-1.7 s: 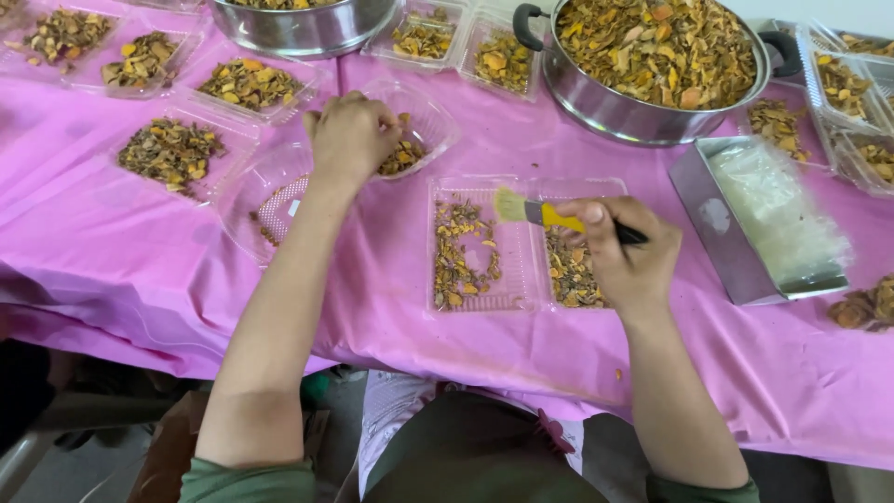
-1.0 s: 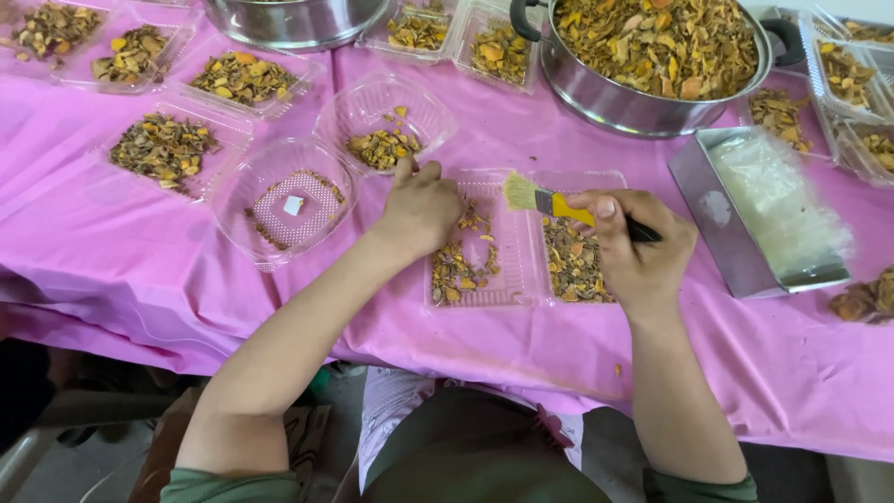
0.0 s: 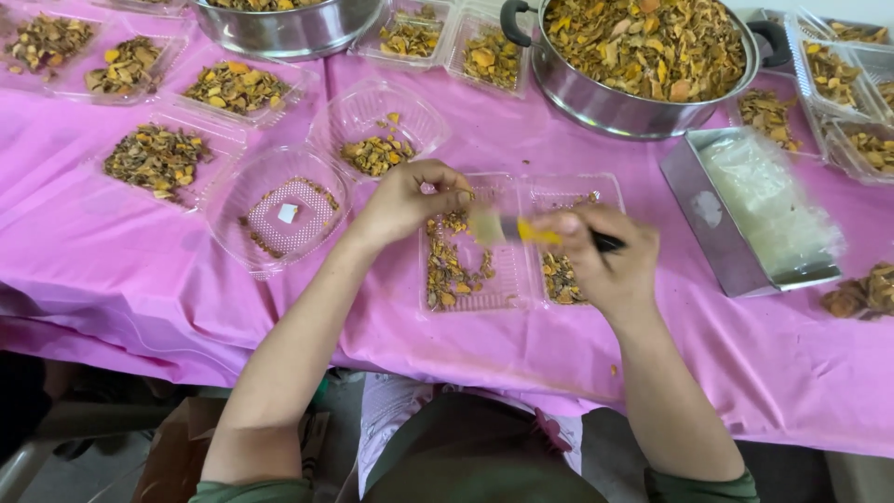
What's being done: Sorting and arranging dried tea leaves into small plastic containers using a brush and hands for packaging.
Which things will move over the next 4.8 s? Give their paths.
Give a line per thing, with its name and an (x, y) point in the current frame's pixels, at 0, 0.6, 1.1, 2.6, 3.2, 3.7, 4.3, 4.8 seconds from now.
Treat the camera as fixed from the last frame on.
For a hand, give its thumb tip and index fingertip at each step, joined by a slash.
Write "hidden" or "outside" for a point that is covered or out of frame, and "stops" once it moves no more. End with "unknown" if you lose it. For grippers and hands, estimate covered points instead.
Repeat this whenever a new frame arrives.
brush with yellow and black handle: (539, 232) (540, 231) (548, 229) (564, 225) (569, 226) (541, 229) (537, 236) (539, 222)
small dried yellow-brown tea piece: (464, 197) (464, 192) (405, 117) hidden hidden hidden hidden hidden
small dried orange tea piece: hidden hidden hidden hidden hidden (453, 171) (461, 190) (456, 183)
left hand: (469, 202)/(472, 193) (469, 198)/(475, 189) (411, 117)/(414, 118) (469, 292)/(458, 280) (478, 256)/(481, 251) (466, 183)/(466, 177) (471, 191)/(474, 194) (463, 186)/(468, 185)
right hand: (553, 214)/(552, 223) (571, 223)/(556, 235) (570, 219)/(548, 218) (586, 206)/(569, 216) (595, 206)/(573, 218) (579, 227)/(560, 235) (564, 236)/(560, 251) (572, 243)/(554, 236)

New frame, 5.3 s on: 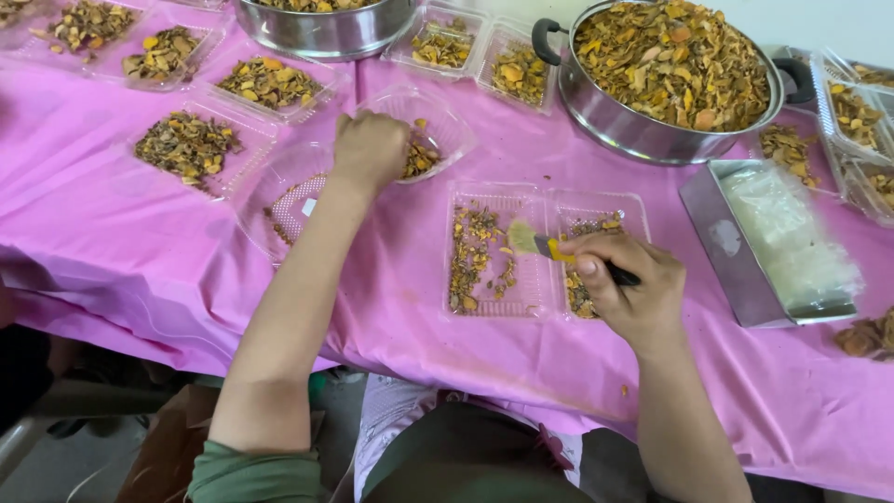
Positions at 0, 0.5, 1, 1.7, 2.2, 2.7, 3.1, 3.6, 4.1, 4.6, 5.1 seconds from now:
brush with yellow and black handle: (567, 253) (572, 248) (578, 249) (584, 233) (604, 231) (612, 234) (606, 237) (587, 243) (599, 238) (604, 241) (613, 223)
left hand: (402, 144)/(403, 150) (455, 222)/(454, 222) (459, 216)/(461, 219) (497, 212)/(492, 215) (500, 213)/(505, 206) (499, 216)/(506, 203) (508, 211)/(506, 206) (478, 165)/(481, 157) (399, 135)/(395, 136) (489, 227)/(487, 228) (504, 205)/(503, 205)
right hand: (580, 254)/(575, 256) (582, 248)/(575, 248) (586, 243)/(578, 246) (632, 249)/(606, 246) (677, 239)/(638, 238) (691, 240)/(649, 242) (678, 228)/(638, 239) (624, 219)/(589, 235) (633, 221)/(610, 233) (632, 216)/(615, 230) (668, 219)/(639, 224)

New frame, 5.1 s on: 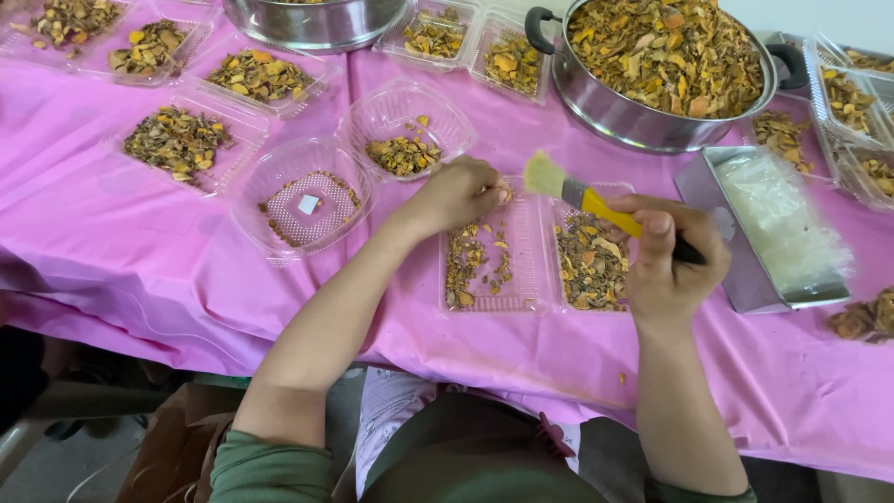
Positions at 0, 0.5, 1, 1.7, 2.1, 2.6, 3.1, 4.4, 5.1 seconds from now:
brush with yellow and black handle: (609, 212) (571, 229) (585, 228) (595, 228) (589, 210) (575, 229) (570, 229) (595, 224) (564, 220)
small dried yellow-brown tea piece: (503, 194) (502, 168) hidden hidden hidden hidden hidden hidden hidden
left hand: (499, 196)/(498, 197) (506, 170)/(515, 169) (432, 111)/(428, 118) (485, 234)/(482, 230) (510, 180)/(514, 174) (507, 159)/(515, 155) (414, 110)/(410, 112) (477, 255)/(469, 244) (478, 208)/(470, 207)
right hand: (664, 207)/(634, 214) (596, 217)/(586, 228) (612, 223)/(598, 218) (619, 215)/(607, 226) (633, 220)/(617, 221) (612, 223)/(595, 240) (596, 216)/(574, 218) (618, 205)/(600, 216) (608, 219)/(583, 223)

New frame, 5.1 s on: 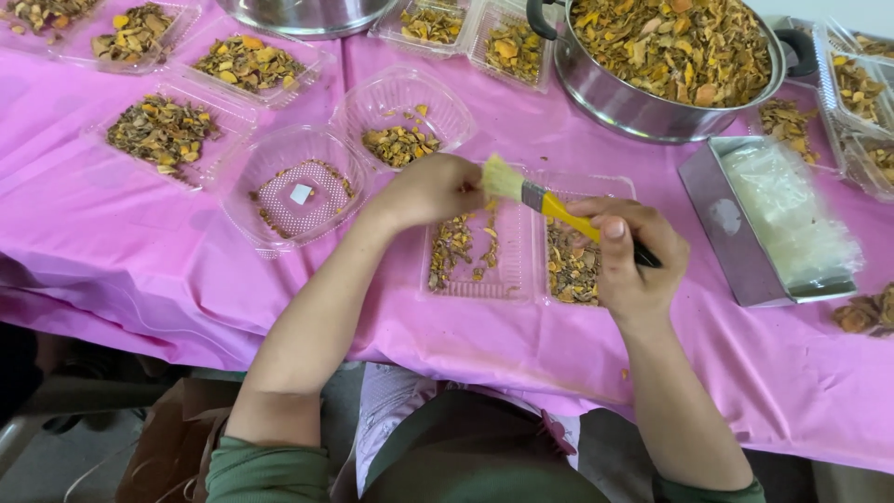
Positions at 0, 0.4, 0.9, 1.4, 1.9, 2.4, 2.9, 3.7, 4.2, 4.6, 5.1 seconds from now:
brush with yellow and black handle: (567, 215) (555, 236) (590, 217) (573, 218) (560, 252) (600, 222) (597, 223) (573, 240) (572, 228) stops
small dried yellow tea piece: hidden (489, 182) (490, 162) (486, 159) (462, 127) hidden hidden hidden hidden hidden hidden
small dried orange tea piece: hidden hidden hidden hidden hidden hidden hidden (508, 156) (455, 125) hidden hidden
left hand: (477, 201)/(469, 200) (483, 182)/(486, 189) (486, 159)/(495, 170) (483, 162)/(494, 169) (451, 129)/(461, 130) (482, 233)/(487, 218) (487, 220)/(481, 222) (501, 153)/(512, 165) (465, 134)/(468, 126) (419, 158)/(423, 151) (447, 224)/(445, 225)
right hand: (614, 214)/(587, 218) (576, 215)/(566, 231) (674, 204)/(632, 225) (624, 206)/(600, 230) (587, 217)/(567, 236) (645, 198)/(620, 218) (635, 199)/(618, 217) (626, 224)/(603, 245) (618, 214)/(595, 228) stops

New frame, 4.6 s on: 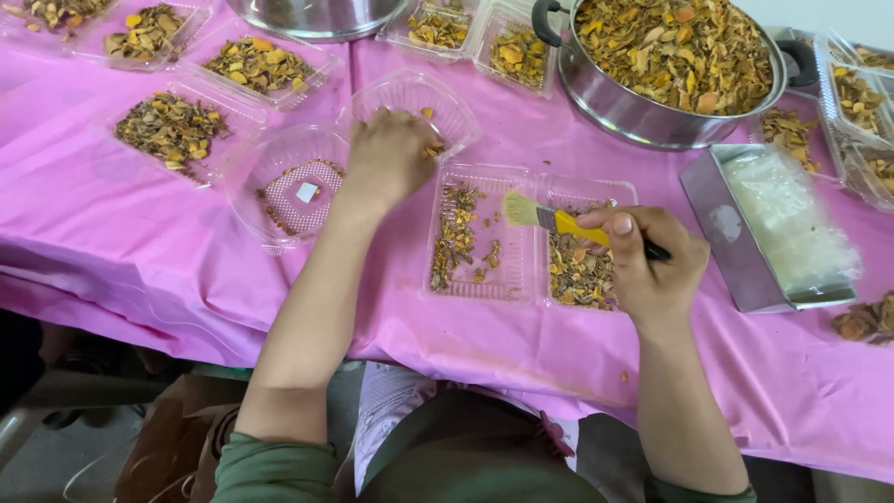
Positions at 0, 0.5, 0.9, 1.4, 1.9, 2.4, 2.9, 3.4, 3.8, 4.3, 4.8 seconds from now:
brush with yellow and black handle: (581, 229) (581, 230) (580, 232) (568, 230) (579, 218) (578, 218) (596, 211) (595, 214) (576, 229) (576, 220) (570, 232)
left hand: (425, 160)/(429, 153) (451, 226)/(449, 227) (453, 236)/(449, 227) (486, 169)/(492, 166) (491, 166)/(502, 168) (493, 170)/(509, 170) (463, 195)/(463, 192) (470, 232)/(467, 233) (494, 175)/(504, 165) (496, 188)/(513, 147) (437, 127)/(448, 105)
right hand: (623, 215)/(603, 232) (620, 214)/(599, 229) (617, 214)/(599, 232) (613, 224)/(588, 234) (636, 235)/(606, 238) (625, 227)/(604, 237) (648, 218)/(622, 226) (644, 217)/(622, 228) (632, 220)/(604, 235) (633, 220)/(603, 233) (610, 220)/(585, 225)

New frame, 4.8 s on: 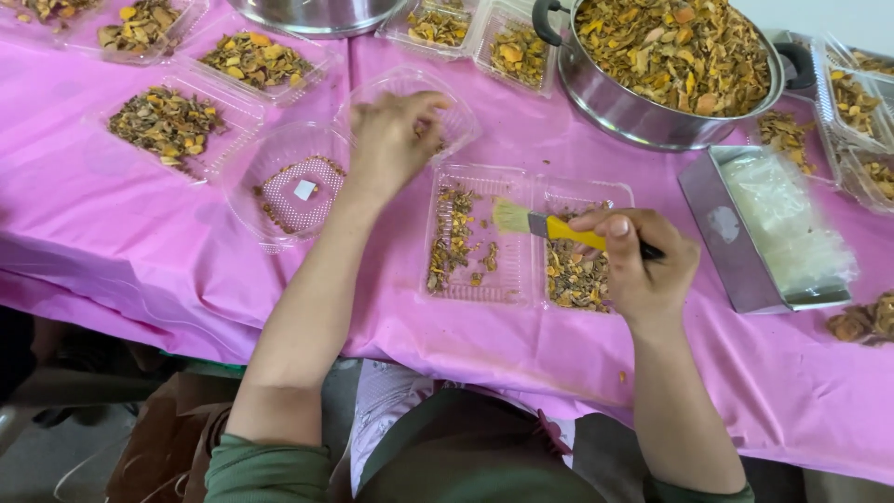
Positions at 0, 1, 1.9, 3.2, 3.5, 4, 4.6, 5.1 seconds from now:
brush with yellow and black handle: (573, 232) (600, 230) (602, 234) stops
left hand: (438, 125)/(450, 103) (436, 258)/(441, 263) (446, 275)/(445, 263) (506, 245)/(486, 251) (441, 264)/(467, 251) (493, 280)/(486, 254) (489, 266)/(486, 270) (488, 261)/(485, 267)
right hand: (613, 221)/(587, 225) (648, 207)/(623, 230) (644, 209)/(625, 232) (651, 216)/(626, 229) stops

